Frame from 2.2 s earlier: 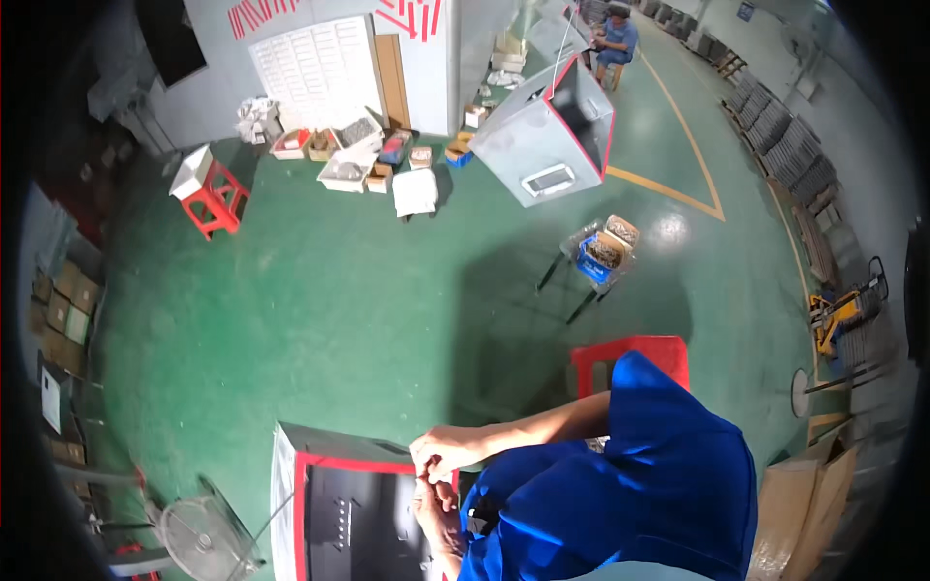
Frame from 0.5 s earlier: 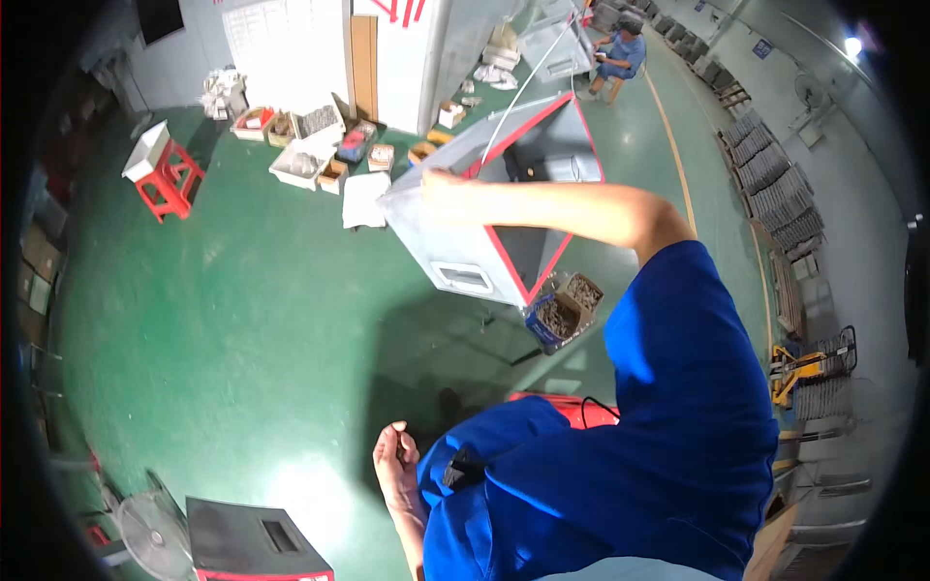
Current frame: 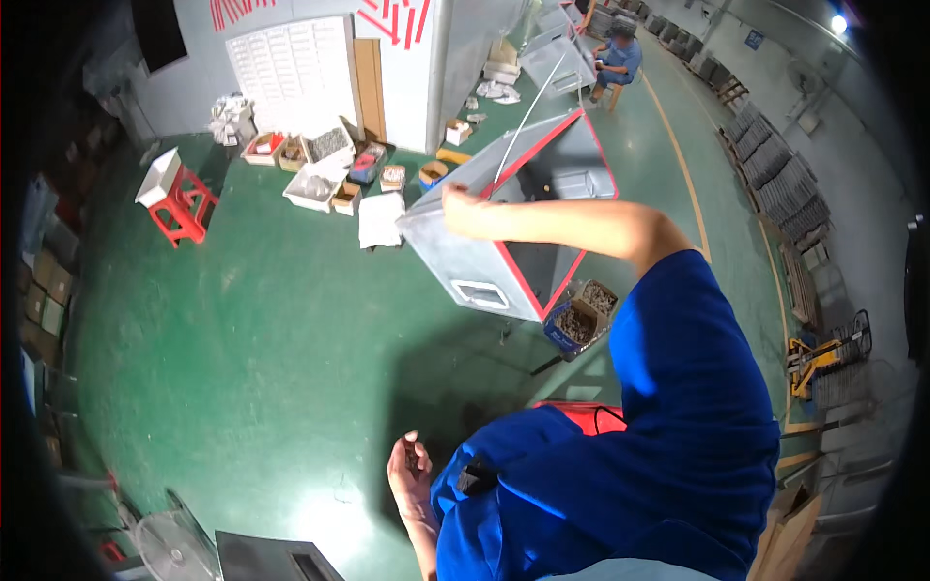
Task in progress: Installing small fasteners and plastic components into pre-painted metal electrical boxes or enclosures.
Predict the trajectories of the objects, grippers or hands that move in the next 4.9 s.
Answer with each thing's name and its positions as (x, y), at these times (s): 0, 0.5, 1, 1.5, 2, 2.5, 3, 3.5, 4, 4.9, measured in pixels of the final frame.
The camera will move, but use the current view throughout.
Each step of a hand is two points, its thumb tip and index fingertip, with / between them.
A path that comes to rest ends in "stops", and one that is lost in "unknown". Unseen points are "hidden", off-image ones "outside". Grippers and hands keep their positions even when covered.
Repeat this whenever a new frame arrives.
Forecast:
gray metal enclosure with red-taped rim: (511, 218) (488, 285) (488, 285) (488, 285) (488, 285) (488, 285) (488, 285) (488, 285) (488, 285) (495, 293)
handful of small masking plugs: (413, 459) (424, 455) hidden hidden hidden hidden hidden hidden hidden (541, 391)
left hand: (398, 442)/(412, 435) (421, 433)/(431, 426) (430, 423)/(448, 423) (438, 432)/(455, 425) (487, 411)/(502, 407) (513, 390)/(529, 382) (521, 379)/(539, 368) (513, 381)/(531, 373) (509, 393)/(527, 391) (531, 374)/(546, 386)
right hand: (468, 220)/(468, 210) (492, 330)/(506, 320) (446, 448)/(444, 441) (453, 455)/(459, 449) (506, 432)/(510, 425) (537, 409)/(540, 400) (543, 398)/(540, 392) (549, 393)/(545, 389) (543, 399)/(539, 395) (581, 203)/(577, 199)

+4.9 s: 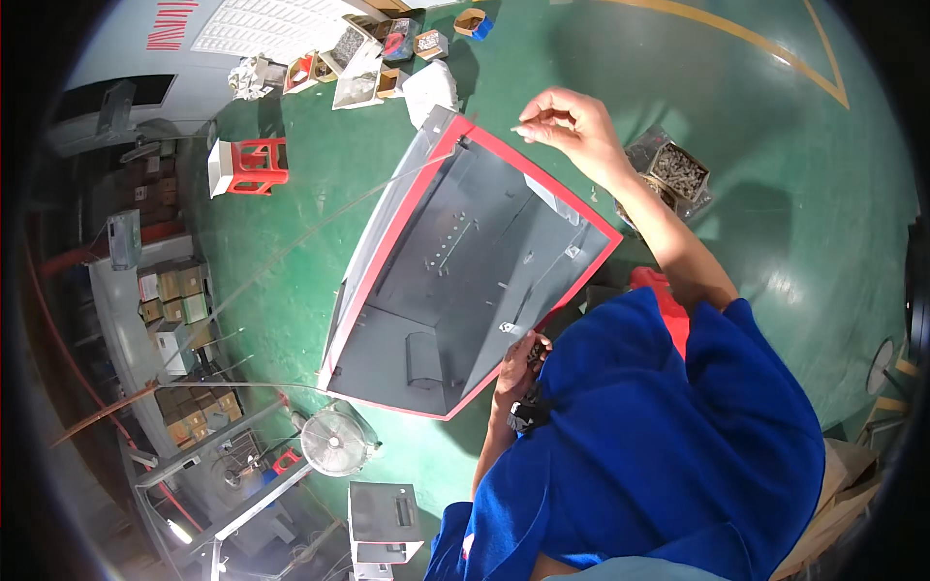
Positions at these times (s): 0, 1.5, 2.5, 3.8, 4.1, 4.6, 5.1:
gray metal enclosure with red-taped rim: (453, 269) (464, 304) (438, 338) (443, 348) (434, 355) (422, 402) (401, 468)
handful of small masking plugs: (536, 353) (519, 400) (513, 396) (517, 405) (515, 399) (505, 414) (493, 398)
small whitish plug: (519, 131) (477, 235) (450, 250) (445, 287) (438, 287) (417, 325) (411, 338)
left hand: (528, 332)/(546, 344) (502, 379)/(511, 395) (499, 380)/(507, 393) (502, 391)/(508, 406) (501, 389)/(510, 403) (490, 404)/(499, 414) (479, 386)/(491, 387)
right hand: (526, 132)/(520, 125) (488, 230)/(486, 228) (457, 249)/(456, 247) (451, 283)/(450, 282) (442, 287)/(442, 284) (419, 326)/(423, 323) (415, 341)/(420, 332)

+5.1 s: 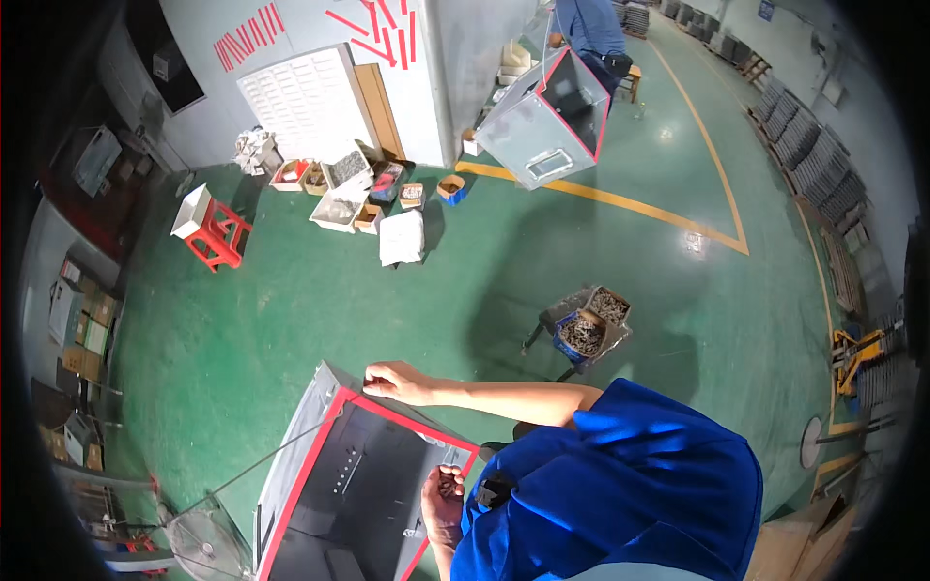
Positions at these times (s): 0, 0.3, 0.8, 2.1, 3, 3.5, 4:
handful of small masking plugs: (449, 487) (479, 460) hidden hidden hidden hidden (493, 386)
left hand: (432, 470)/(448, 471) (469, 443)/(485, 444) (471, 447)/(486, 454) (474, 418)/(488, 423) (480, 403)/(493, 404) (478, 384)/(489, 382) (485, 361)/(498, 358)
right hand: (369, 389)/(375, 383) (417, 414)/(420, 416) (477, 496)/(467, 484) (526, 413)/(530, 395) (484, 427)/(476, 421) (485, 411)/(478, 402) (504, 376)/(502, 370)

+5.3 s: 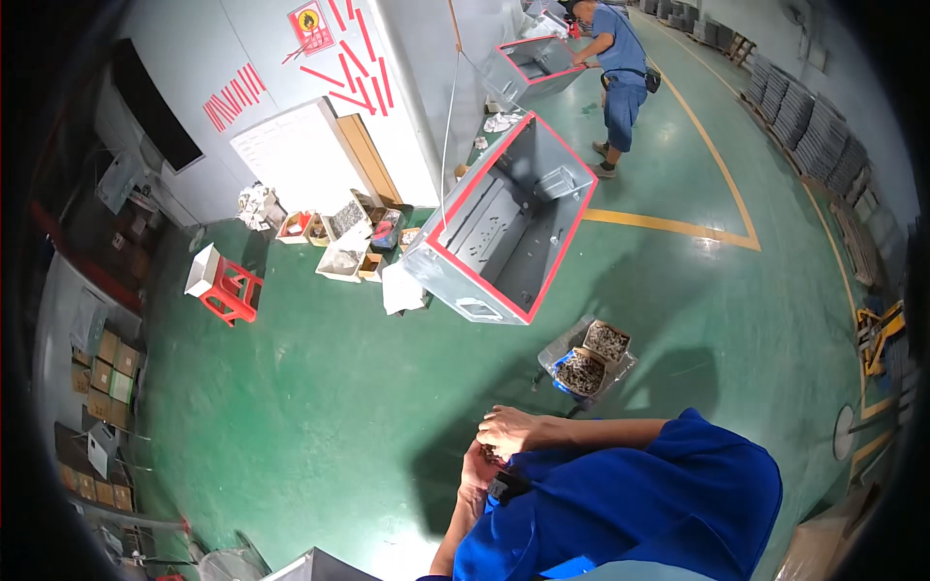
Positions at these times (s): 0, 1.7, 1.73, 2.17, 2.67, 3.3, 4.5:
small whitish plug: hidden hidden hidden hidden hidden (485, 448) (470, 487)
left hand: (478, 438)/(489, 434) (478, 431)/(490, 433) (479, 431)/(491, 435) (479, 430)/(490, 444) (486, 429)/(504, 442) (474, 430)/(509, 444) (472, 456)/(487, 456)
right hand: (497, 453)/(486, 441) (486, 437)/(488, 433) (486, 436)/(489, 432) (485, 434)/(487, 426) (498, 438)/(500, 431) (491, 448)/(486, 440) (475, 488)/(475, 482)

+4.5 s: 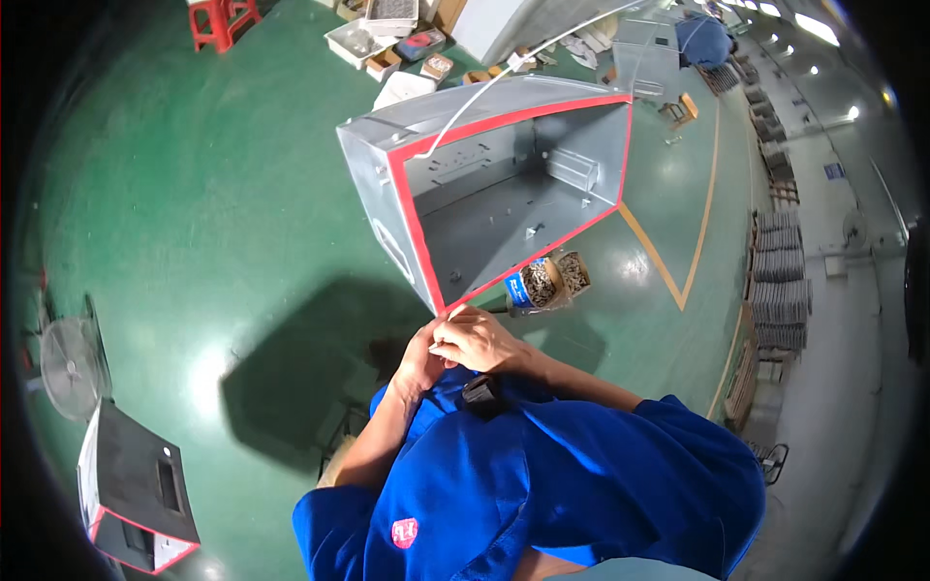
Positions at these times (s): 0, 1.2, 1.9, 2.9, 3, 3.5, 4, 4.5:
gray metal enclosure with red-taped rim: (487, 192) (456, 205) (428, 225) (396, 248) (395, 250) (407, 270) (383, 292) (371, 298)
small whitish plug: (434, 349) (580, 169) (554, 141) (539, 199) (534, 201) (507, 205) (505, 193) hidden
left hand: (439, 314)/(453, 323) (412, 346)/(414, 343) (415, 341)/(419, 339) (394, 359)/(400, 366) (396, 359)/(402, 367) (410, 351)/(417, 347) (417, 345)/(425, 344) (425, 346)/(435, 345)
right hand: (439, 352)/(443, 346) (586, 173)/(584, 170) (557, 145)/(553, 142) (544, 199)/(543, 197) (539, 201)/(537, 200) (509, 207)/(505, 212) (505, 195)/(499, 193) (502, 186)/(500, 190)

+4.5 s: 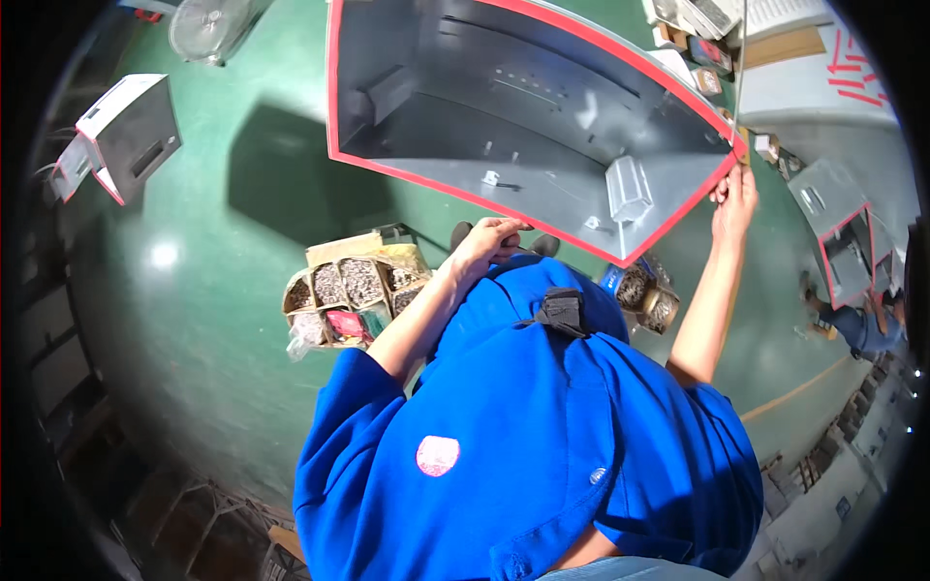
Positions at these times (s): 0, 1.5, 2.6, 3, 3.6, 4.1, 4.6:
gray metal enclosure with red-taped rim: (530, 116) (431, 89) stops
handful of small masking plugs: hidden (495, 265) hidden hidden (549, 238) (583, 245) (603, 254)
left hand: (518, 221)/(527, 231) (504, 223)/(526, 233) (497, 230)/(515, 245) (525, 215)/(536, 232) (577, 214)/(568, 234) (616, 228)/(614, 234) (626, 233)/(615, 245)
right hand: (735, 165)/(727, 167) (501, 272)/(492, 250) (484, 273)/(491, 271) (522, 245)/(532, 244) (598, 241)/(598, 236) (601, 249)/(604, 232) (637, 254)/(637, 248)

